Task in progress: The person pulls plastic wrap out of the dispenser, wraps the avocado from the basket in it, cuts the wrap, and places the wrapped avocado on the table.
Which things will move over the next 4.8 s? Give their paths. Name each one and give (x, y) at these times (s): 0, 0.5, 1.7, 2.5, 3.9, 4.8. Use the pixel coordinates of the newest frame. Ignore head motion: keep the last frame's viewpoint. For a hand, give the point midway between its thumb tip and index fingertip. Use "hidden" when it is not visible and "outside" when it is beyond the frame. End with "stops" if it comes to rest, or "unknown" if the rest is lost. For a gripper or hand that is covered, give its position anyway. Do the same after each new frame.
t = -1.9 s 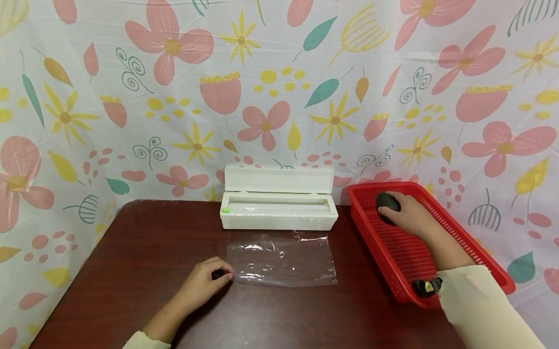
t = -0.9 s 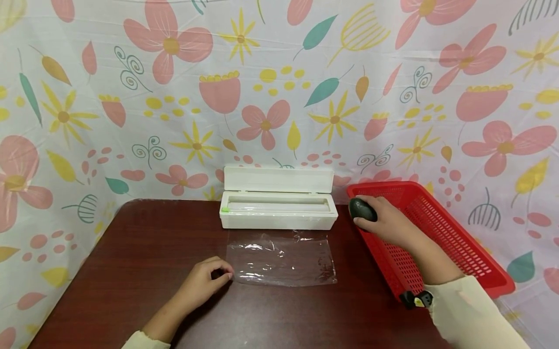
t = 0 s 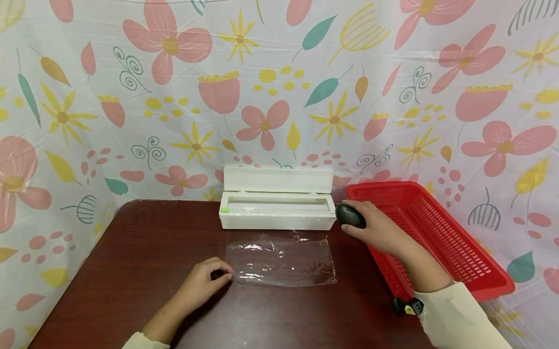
dark green avocado: (351, 217) (346, 222) (324, 237) (310, 243) (282, 243) (277, 242)
right hand: (352, 215) (347, 220) (328, 236) (313, 242) (290, 242) (285, 238)

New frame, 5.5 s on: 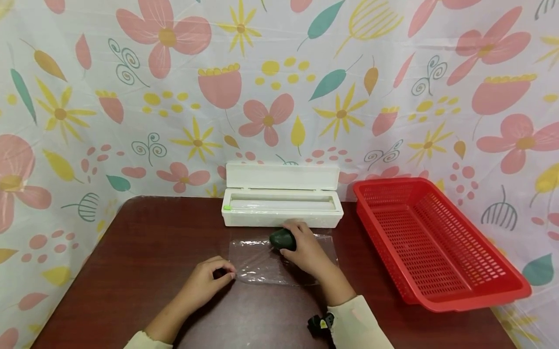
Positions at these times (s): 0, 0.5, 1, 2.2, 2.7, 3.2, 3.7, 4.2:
clear plastic wrap sheet: (283, 259) (283, 258) (283, 258) (282, 257) (281, 253) (279, 252) (278, 248) (275, 244)
left hand: (245, 274) (245, 274) (245, 273) (246, 268) (245, 264) (244, 263) (243, 257) (244, 249)
right hand: (291, 237) (292, 237) (295, 235) (298, 246) (298, 267) (304, 266) (305, 258) (308, 252)

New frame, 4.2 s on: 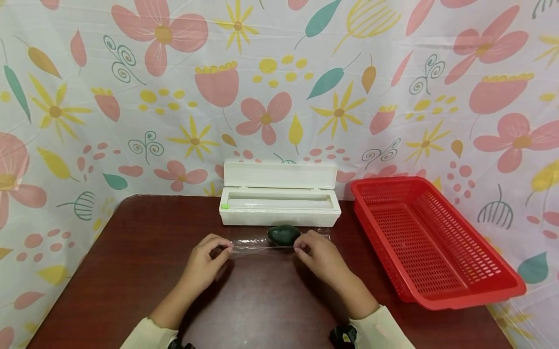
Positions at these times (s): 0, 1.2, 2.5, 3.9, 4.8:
clear plastic wrap sheet: (273, 242) (269, 237) (278, 236) stops
left hand: (241, 248) (240, 229) (287, 240) (292, 230) (292, 230)
right hand: (305, 250) (302, 233) (296, 225) (295, 222) (293, 229)

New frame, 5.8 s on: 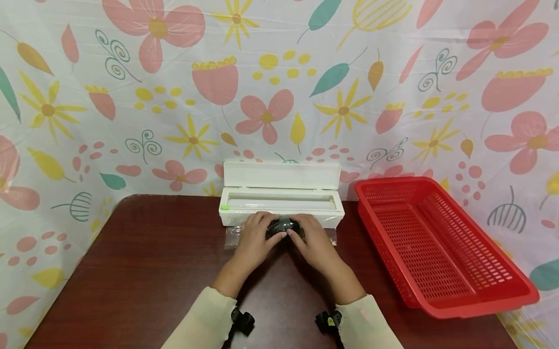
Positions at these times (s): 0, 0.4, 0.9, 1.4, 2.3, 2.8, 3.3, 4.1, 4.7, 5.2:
dark green avocado: (284, 230) (283, 228) (284, 225) (285, 223) (283, 213) (284, 211) (284, 209) (285, 204) stops
clear plastic wrap sheet: (281, 232) (281, 229) (282, 227) (283, 225) (281, 215) (282, 213) (282, 211) (283, 206) stops
left hand: (292, 225) (290, 220) (289, 222) (292, 221) (288, 212) (289, 210) (289, 206) (286, 199) stops
right hand: (298, 224) (295, 227) (295, 223) (296, 220) (297, 212) (302, 209) (303, 207) (303, 201) (304, 198) (305, 197)

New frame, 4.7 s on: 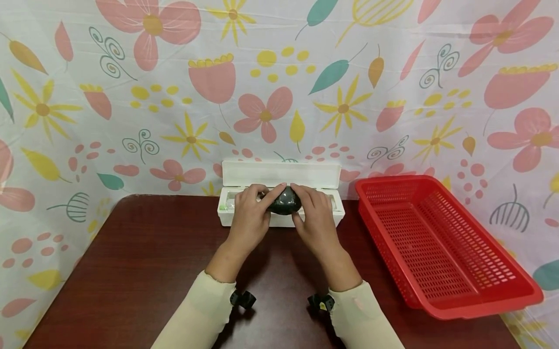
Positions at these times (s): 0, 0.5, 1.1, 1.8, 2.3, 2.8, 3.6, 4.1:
dark green avocado: (285, 201) (285, 200) (287, 199) (287, 198) (287, 201) (287, 204) (286, 225) (284, 242)
clear plastic wrap sheet: (283, 203) (283, 202) (284, 201) (284, 201) (284, 203) (284, 206) (283, 225) (282, 238)
left hand: (284, 196) (285, 194) (287, 193) (286, 191) (285, 194) (284, 197) (285, 218) (286, 237)
right hand: (303, 198) (305, 197) (307, 196) (308, 195) (307, 197) (308, 200) (310, 222) (307, 240)

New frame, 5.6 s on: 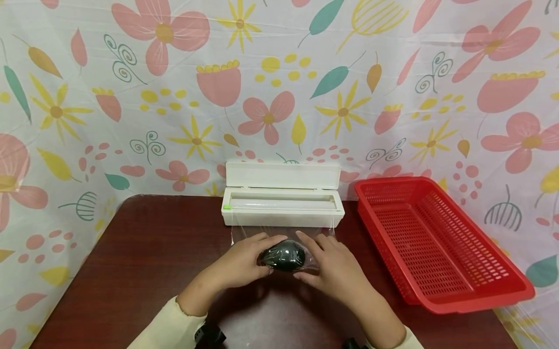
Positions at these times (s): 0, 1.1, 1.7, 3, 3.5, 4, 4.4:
dark green avocado: (284, 256) (283, 258) (286, 250) (285, 239) (286, 236) (284, 234) (285, 232)
clear plastic wrap sheet: (283, 244) (284, 242) (284, 241) (283, 236) (283, 233) stops
left hand: (289, 254) (286, 253) (291, 249) (290, 238) (290, 234) stops
right hand: (304, 254) (291, 258) (293, 250) (295, 239) (296, 235) stops

